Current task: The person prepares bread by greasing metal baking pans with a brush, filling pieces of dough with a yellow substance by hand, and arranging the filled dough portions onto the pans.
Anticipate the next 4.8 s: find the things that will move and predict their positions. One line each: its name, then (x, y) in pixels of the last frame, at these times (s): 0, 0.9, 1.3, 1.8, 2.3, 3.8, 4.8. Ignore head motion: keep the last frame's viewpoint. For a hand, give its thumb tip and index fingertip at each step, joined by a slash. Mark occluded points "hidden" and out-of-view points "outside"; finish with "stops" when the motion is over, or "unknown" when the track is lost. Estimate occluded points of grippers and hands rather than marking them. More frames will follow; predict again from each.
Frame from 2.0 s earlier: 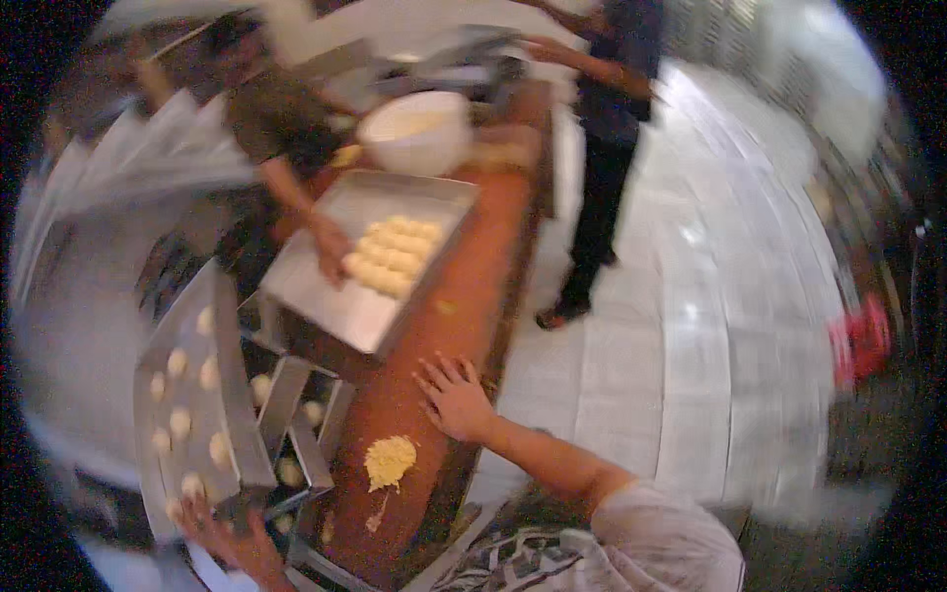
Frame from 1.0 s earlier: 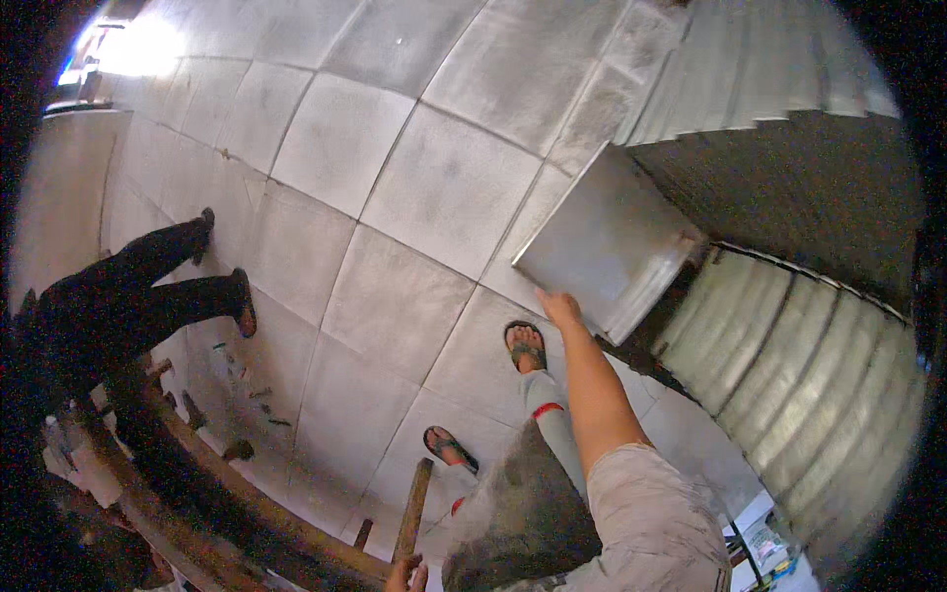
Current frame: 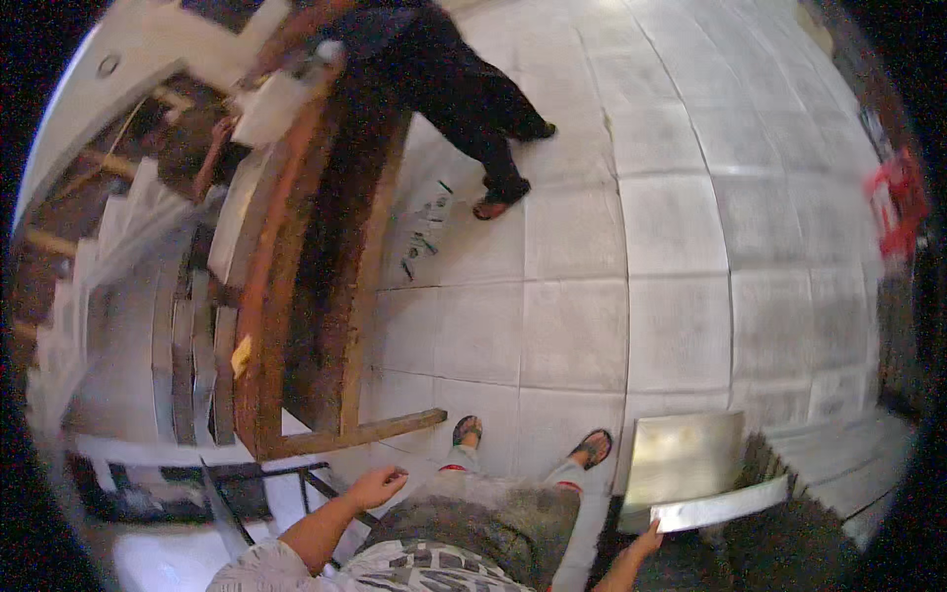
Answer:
square metal baking pan: (719, 505) (136, 246) (120, 404) (148, 397) (143, 351) (143, 371) (157, 393)
red-handled pastry brush: hidden hidden hidden hidden hidden (126, 315) (135, 404)
left hand: (403, 486)/(400, 482) (270, 439)/(260, 435) (269, 437)/(262, 433) (273, 439)/(263, 433) (268, 438)/(266, 445) (146, 426)/(147, 441) (152, 415)/(154, 433)
right hand: (657, 518)/(658, 518) (88, 297)/(92, 253) (116, 411)/(119, 408) (139, 379)/(133, 370) (130, 254)/(131, 253) (127, 312)/(130, 314) (134, 400)/(139, 404)

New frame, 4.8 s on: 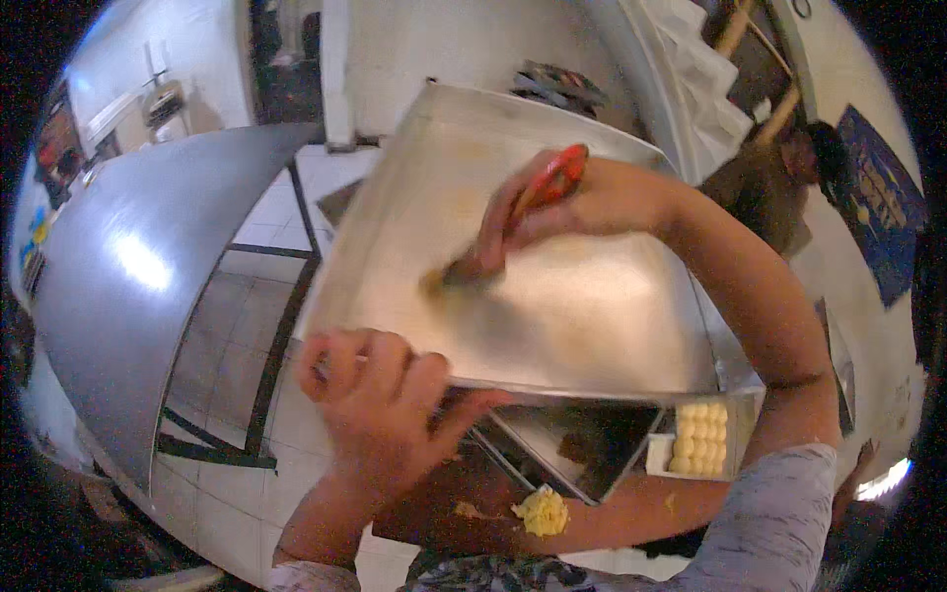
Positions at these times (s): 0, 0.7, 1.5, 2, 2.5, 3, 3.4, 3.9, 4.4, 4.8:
red-handled pastry brush: (503, 225) (698, 229) hidden hidden hidden hidden hidden hidden hidden hidden
dough ball: hidden hidden hidden hidden hidden (689, 402) (614, 526) (476, 559) (559, 509) (576, 494)
lump of yellow filling: hidden hidden hidden hidden hidden hidden hidden hidden (611, 504) (576, 506)
left hand: (486, 393)/(418, 387) (377, 517)/(322, 512) (442, 510)/(424, 498) (437, 527)/(443, 514) (431, 546)/(426, 534) (511, 548)/(515, 535) (589, 542)/(581, 515) (486, 550)/(474, 535) (565, 515)/(561, 494) (566, 503)/(567, 481)
right hand: (520, 240)/(499, 240) (694, 220)/(701, 217) (754, 401)/(748, 392) (686, 493)/(691, 484) (793, 324)/(790, 307) (681, 399)/(690, 391) (642, 512)/(641, 500) (550, 532)/(543, 516) (621, 509)/(612, 500) (592, 510)/(593, 499)

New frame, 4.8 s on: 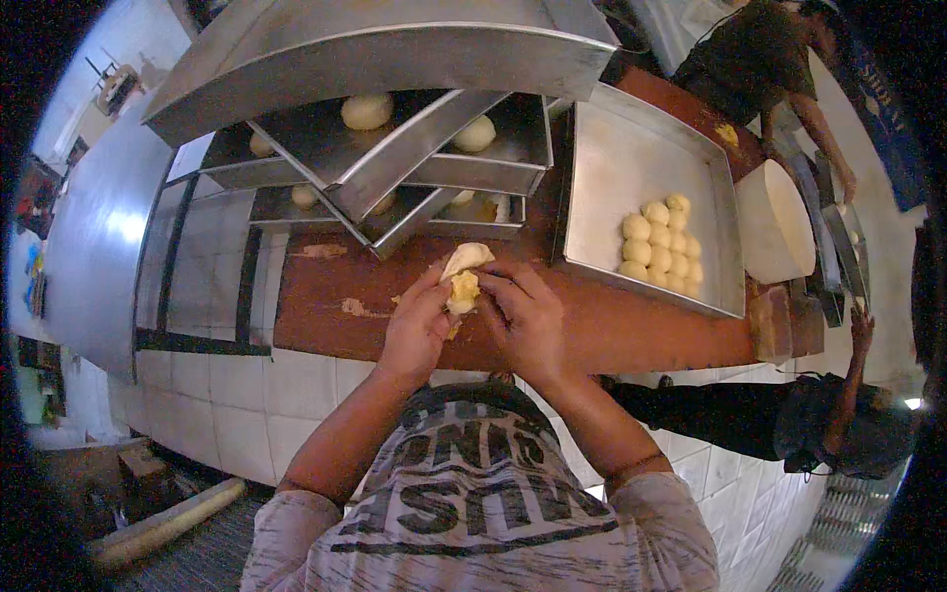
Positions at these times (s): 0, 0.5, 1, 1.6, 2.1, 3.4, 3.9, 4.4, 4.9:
dough ball: (466, 274) (454, 281) (495, 284) (498, 294) (482, 297) (458, 281) (499, 5) (492, 11) (485, 15)
left hand: (449, 281)/(456, 260) (445, 306)/(453, 258) (504, 290)/(501, 247) (494, 270)/(502, 270) (475, 266)/(496, 269) (487, 277)/(464, 261) (350, 23)/(355, 10) (504, 22)/(479, 36) (366, 136)/(396, 100)
right hand: (489, 295)/(485, 276) (474, 296)/(466, 269) (516, 311)/(515, 274) (516, 305)/(518, 280) (514, 303)/(511, 280) (494, 306)/(481, 253) (498, 28)/outside (695, 106)/(689, 96) (646, 198)/(643, 185)

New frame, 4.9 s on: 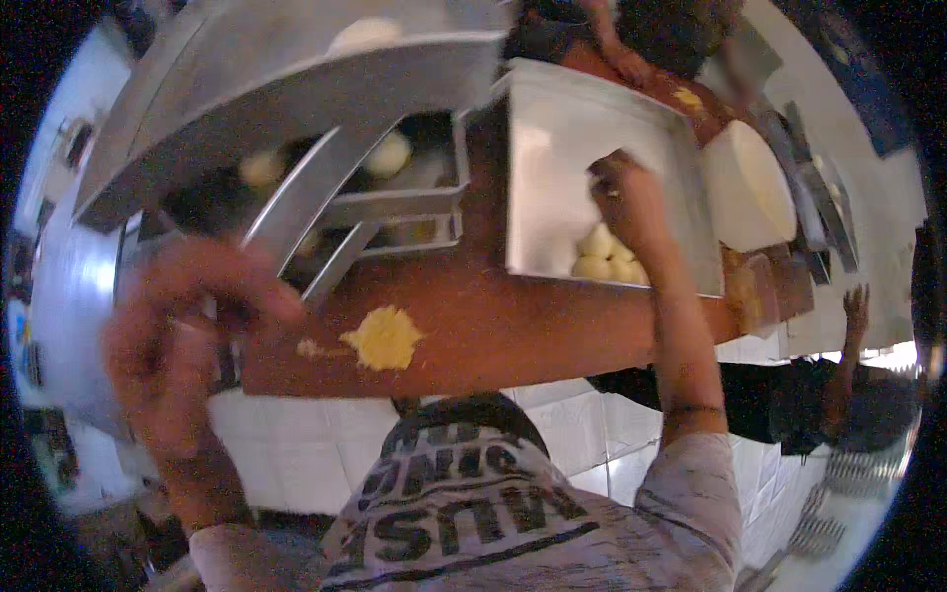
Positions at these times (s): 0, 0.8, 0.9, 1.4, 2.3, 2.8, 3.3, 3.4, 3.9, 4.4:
dough ball: (602, 229) (309, 369) (329, 361) (389, 308) (403, 343) (416, 340) (380, 372) (391, 345) (360, 365) (244, 90)
left hand: (211, 286)/(239, 219) (324, 378)/(302, 350) (324, 365)/(307, 338) (375, 334)/(374, 299) (405, 331)/(412, 323) (410, 325)/(426, 322) (305, 304)/(396, 263) (361, 352)/(395, 276) (389, 363)/(349, 323) (330, 366)/(310, 336)
right hand: (599, 192)/(595, 177) (430, 345)/(396, 331) (443, 344)/(417, 324) (408, 343)/(395, 309) (422, 347)/(409, 316) (422, 338)/(413, 319) (404, 375)/(402, 366) (412, 337)/(410, 338) (370, 406)/(303, 373) (218, 106)/(213, 74)

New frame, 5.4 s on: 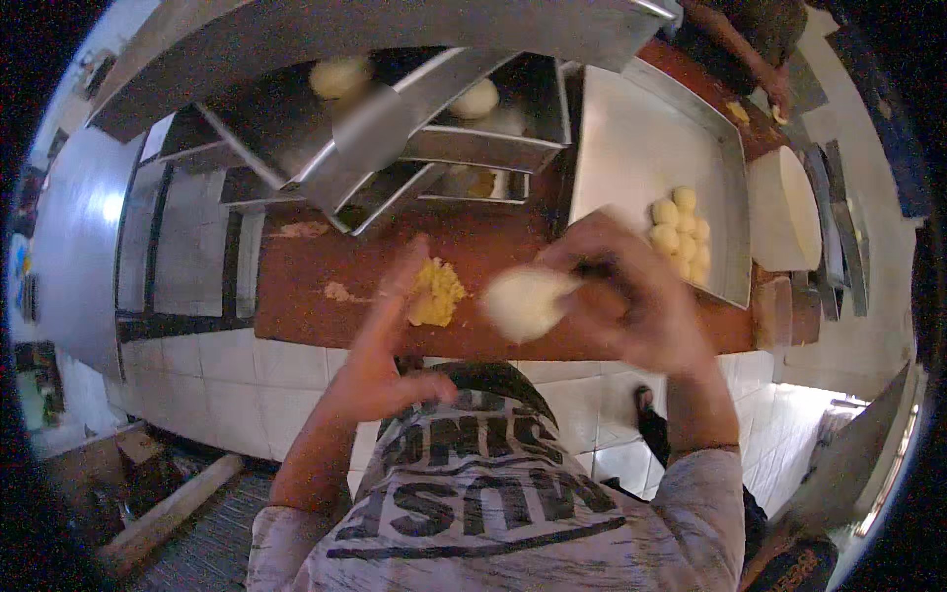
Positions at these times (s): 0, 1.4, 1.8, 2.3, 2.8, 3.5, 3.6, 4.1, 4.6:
dough ball: (525, 302) (461, 266) (445, 271) (460, 287) (449, 322) (384, 272) (379, 295) (186, 35) (217, 32)
left hand: (439, 341)/(438, 293) (458, 303)/(454, 245) (442, 243)/(461, 235) (461, 263)/(466, 253) (455, 262)/(478, 277) (414, 279)/(379, 249) (402, 294)/(362, 249) (288, 297)/(265, 262) (307, 308)/(302, 304)
right hand: (569, 286)/(552, 271) (496, 284)/(496, 231) (471, 304)/(467, 273) (493, 291)/(494, 273) (485, 336)/(470, 315) (403, 315)/(371, 266) (375, 340)/(319, 312) (191, 42)/(188, 19) (732, 66)/(734, 54)

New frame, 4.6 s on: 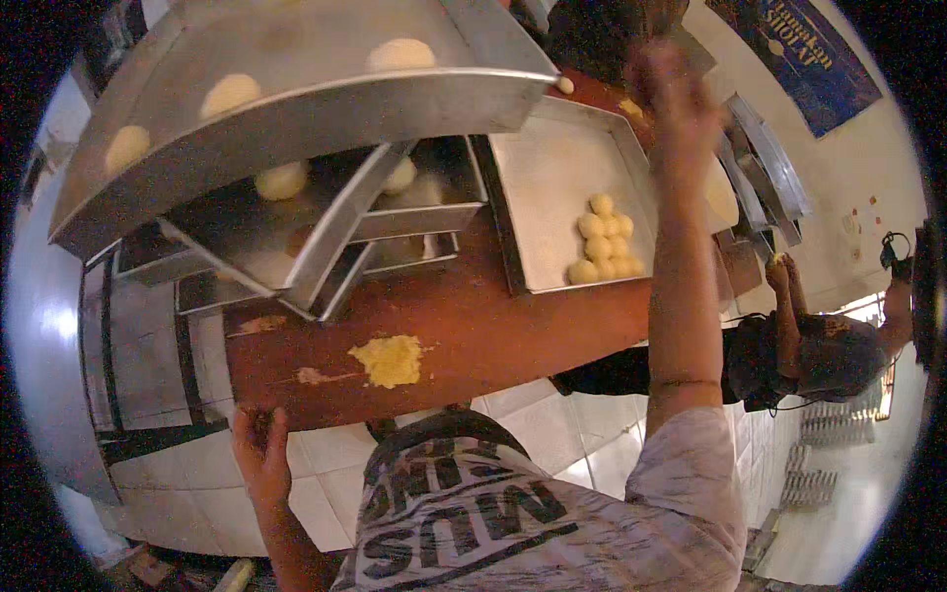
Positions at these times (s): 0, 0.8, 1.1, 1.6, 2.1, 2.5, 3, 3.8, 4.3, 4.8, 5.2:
dough ball: (583, 272) (407, 400) (332, 411) (392, 337) (423, 328) (413, 356) (436, 369) (440, 385) (420, 385) outside (413, 14)
lump of yellow filling: hidden hidden hidden (452, 323) (416, 323) hidden hidden hidden hidden hidden hidden
left hand: (282, 412)/(276, 409) (419, 416)/(408, 382) (339, 408)/(323, 388) (394, 337)/(382, 318) (418, 355)/(394, 300) (379, 311)/(399, 306) (405, 322)/(430, 326) (400, 347)/(424, 296) (440, 370)/(406, 329) (319, 356)/(303, 350) (321, 362)/(302, 355)
right hand: (636, 82)/(634, 68) (444, 371)/(413, 346) (420, 351)/(390, 344) (469, 324)/(458, 315) (456, 331)/(449, 287) (438, 382)/(417, 348) (454, 367)/(447, 338) (455, 360)/(454, 353) (438, 405)/(394, 382) outside outside

